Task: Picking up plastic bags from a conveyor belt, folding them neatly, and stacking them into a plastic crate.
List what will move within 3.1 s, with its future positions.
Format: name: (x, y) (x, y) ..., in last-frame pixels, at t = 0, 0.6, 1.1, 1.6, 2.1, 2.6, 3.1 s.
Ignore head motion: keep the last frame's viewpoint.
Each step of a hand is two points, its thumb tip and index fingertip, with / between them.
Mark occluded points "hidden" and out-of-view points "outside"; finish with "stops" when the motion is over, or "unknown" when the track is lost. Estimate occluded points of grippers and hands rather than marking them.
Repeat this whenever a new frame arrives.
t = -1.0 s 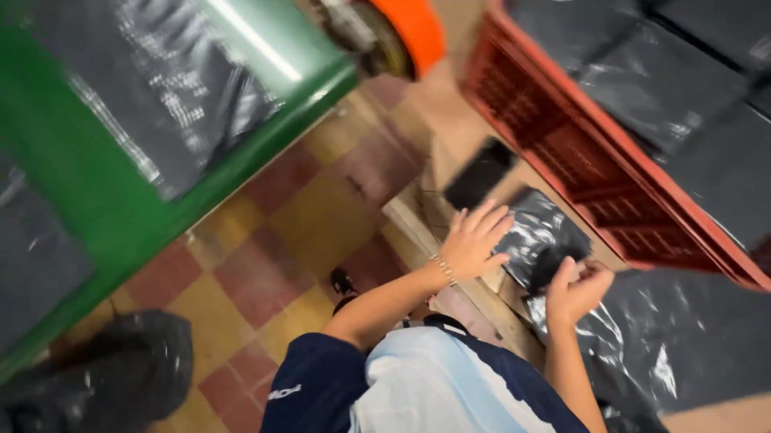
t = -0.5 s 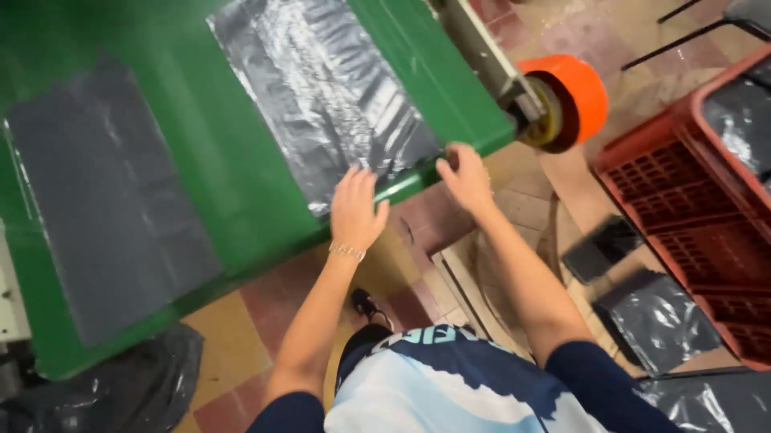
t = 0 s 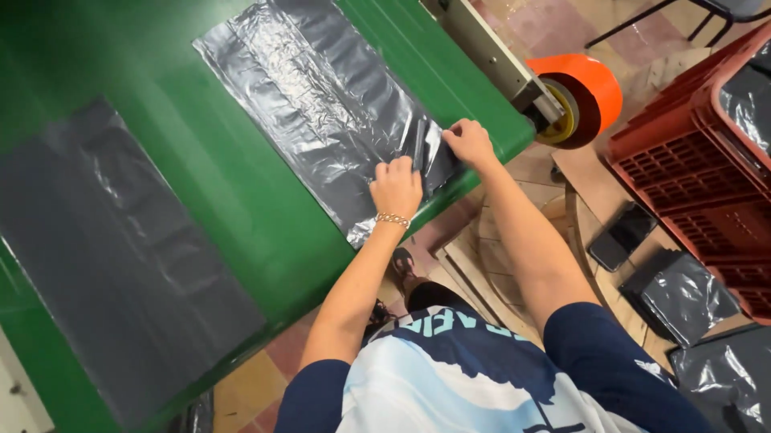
glossy dark gray plastic bag: (328, 114) (340, 112) (333, 111) (332, 114) (335, 114) (334, 111) (344, 132)
left hand: (416, 176)/(408, 168) (405, 169)/(402, 174) (415, 181)/(401, 182) (404, 176)/(401, 183) (439, 225)/(437, 183) (397, 231)/(380, 205) (328, 201)/(329, 195)
right hand: (441, 133)/(450, 132) (444, 123)/(444, 132) (435, 158)/(447, 139) (423, 143)/(431, 133) (436, 146)/(466, 145) (435, 146)/(447, 126) (480, 95)/(437, 125)

